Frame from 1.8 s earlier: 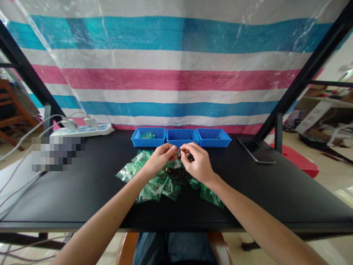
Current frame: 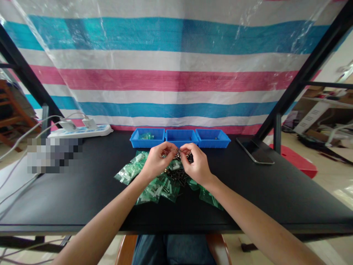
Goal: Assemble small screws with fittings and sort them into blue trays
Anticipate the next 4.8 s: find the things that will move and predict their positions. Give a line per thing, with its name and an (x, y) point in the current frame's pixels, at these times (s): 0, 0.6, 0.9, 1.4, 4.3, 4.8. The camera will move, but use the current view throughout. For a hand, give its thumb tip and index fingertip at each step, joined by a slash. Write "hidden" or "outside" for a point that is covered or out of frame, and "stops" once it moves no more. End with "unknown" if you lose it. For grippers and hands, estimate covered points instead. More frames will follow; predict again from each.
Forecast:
small dark screw with fitting: (179, 152) (181, 152) (180, 153) (204, 135) hidden hidden
right hand: (184, 153)/(181, 151) (181, 156)/(176, 151) (181, 155)/(178, 154) (204, 137)/(204, 132) (187, 155)/(183, 154) (188, 155)/(186, 155)

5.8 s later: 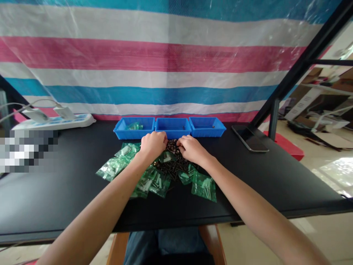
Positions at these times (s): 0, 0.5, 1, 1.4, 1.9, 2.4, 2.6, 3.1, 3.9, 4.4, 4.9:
small metal fitting: hidden (165, 141) (169, 135) (173, 137) stops
left hand: (165, 140)/(164, 140) (166, 141)/(167, 142) (170, 135)/(171, 136) (172, 136)/(173, 139) (172, 137)/(173, 139) (172, 140)/(175, 142) (172, 139)/(174, 141) (172, 138)/(173, 140) stops
right hand: (181, 147)/(176, 147) (180, 144)/(177, 145) (172, 144)/(172, 131) (173, 142)/(173, 135) (174, 140)/(175, 136) (178, 140)/(177, 138) (176, 140)/(176, 138) (175, 139)/(173, 136) (174, 138)/(174, 131) (172, 140)/(175, 130) (171, 141)/(173, 134)

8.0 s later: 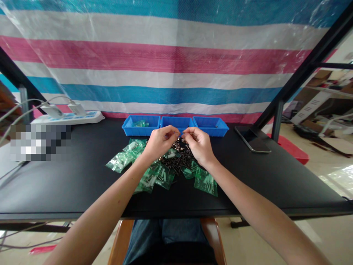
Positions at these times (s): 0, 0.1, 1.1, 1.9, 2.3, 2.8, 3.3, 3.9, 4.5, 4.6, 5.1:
small dark screw: (183, 135) (183, 135) (184, 134) (184, 135) (183, 135) (181, 136) (181, 140) (178, 145) stops
left hand: (179, 134)/(180, 135) (179, 134)/(180, 136) (179, 131)/(179, 133) (170, 132)/(168, 134) (168, 129)/(166, 131) (166, 127)/(163, 128) (173, 134)/(171, 137) (172, 143)/(176, 146) stops
right hand: (184, 134)/(183, 134) (184, 134)/(183, 134) (184, 134)/(182, 136) (186, 134)/(184, 135) (184, 135)/(182, 136) (183, 135)/(181, 135) (182, 140)/(180, 137) (178, 149)/(177, 148) stops

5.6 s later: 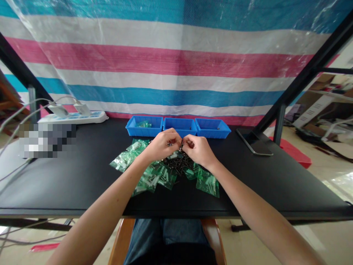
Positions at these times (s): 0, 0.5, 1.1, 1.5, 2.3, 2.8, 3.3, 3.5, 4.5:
left hand: (177, 144)/(179, 147) (180, 139)/(178, 142) (173, 132)/(172, 135) (175, 132)/(173, 135) (181, 136)/(179, 139) (178, 143)/(176, 147) unknown
right hand: (184, 145)/(183, 148) (188, 142)/(187, 146) (190, 141)/(188, 144) (188, 142)/(186, 145) (187, 143)/(184, 145) (185, 144)/(183, 146) (181, 143)/(178, 145) (180, 142)/(179, 141) (176, 148)/(180, 139)

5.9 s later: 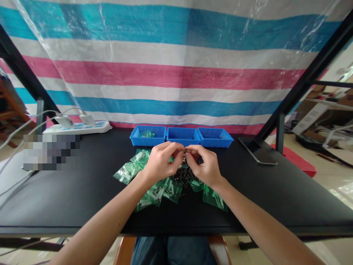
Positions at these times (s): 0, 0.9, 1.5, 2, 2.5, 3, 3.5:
small dark screw: (184, 151) (185, 150) (214, 135) hidden hidden hidden hidden
small metal fitting: (183, 151) (184, 150) (213, 135) hidden hidden hidden hidden
left hand: (182, 153)/(183, 151) (180, 151)/(182, 150) (182, 156)/(185, 155) (181, 159)/(185, 157) (180, 159)/(184, 158) (181, 161)/(184, 160) (182, 163)/(185, 161)
right hand: (186, 154)/(184, 151) (186, 153)/(184, 151) (214, 134)/(217, 129) (199, 149)/(197, 151) (198, 152)/(199, 154) (197, 170)/(195, 167) (197, 162)/(193, 161)

